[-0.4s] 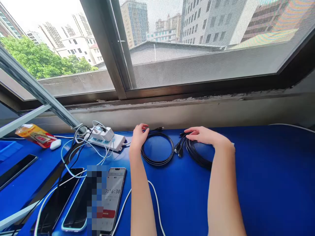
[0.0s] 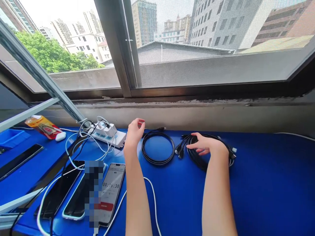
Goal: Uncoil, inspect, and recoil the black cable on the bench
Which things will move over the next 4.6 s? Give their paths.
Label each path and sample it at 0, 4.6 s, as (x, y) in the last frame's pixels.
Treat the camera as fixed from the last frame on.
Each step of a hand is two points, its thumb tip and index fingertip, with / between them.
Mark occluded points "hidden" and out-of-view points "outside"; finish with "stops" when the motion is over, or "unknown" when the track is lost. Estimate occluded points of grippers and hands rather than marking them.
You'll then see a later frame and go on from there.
black cable with plugs: (206, 149) (132, 166)
left hand: (143, 124)/(146, 123) (94, 101)/(118, 126)

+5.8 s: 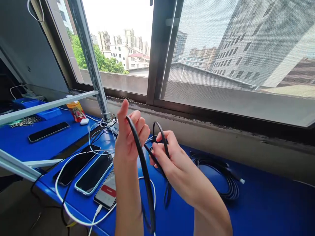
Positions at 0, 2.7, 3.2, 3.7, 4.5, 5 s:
black cable with plugs: (150, 167) (230, 131) (225, 144) (225, 142) (203, 133) (199, 139)

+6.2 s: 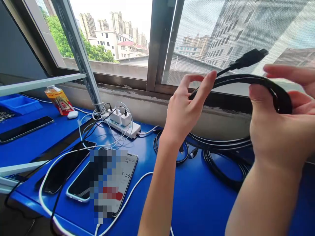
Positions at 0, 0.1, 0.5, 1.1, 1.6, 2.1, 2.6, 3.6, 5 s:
black cable with plugs: (234, 110) (236, 108) (236, 109) (194, 118) (209, 125) (243, 143) (195, 155) (172, 142) (169, 143)
right hand: (246, 83)/(252, 68) (254, 81)/(272, 55) (259, 79)/(289, 44) (201, 95)/(213, 102) (227, 93)/(235, 102) (303, 106)/(255, 135) (217, 101)/(189, 117) (176, 127)/(177, 125) (176, 133)/(177, 132)

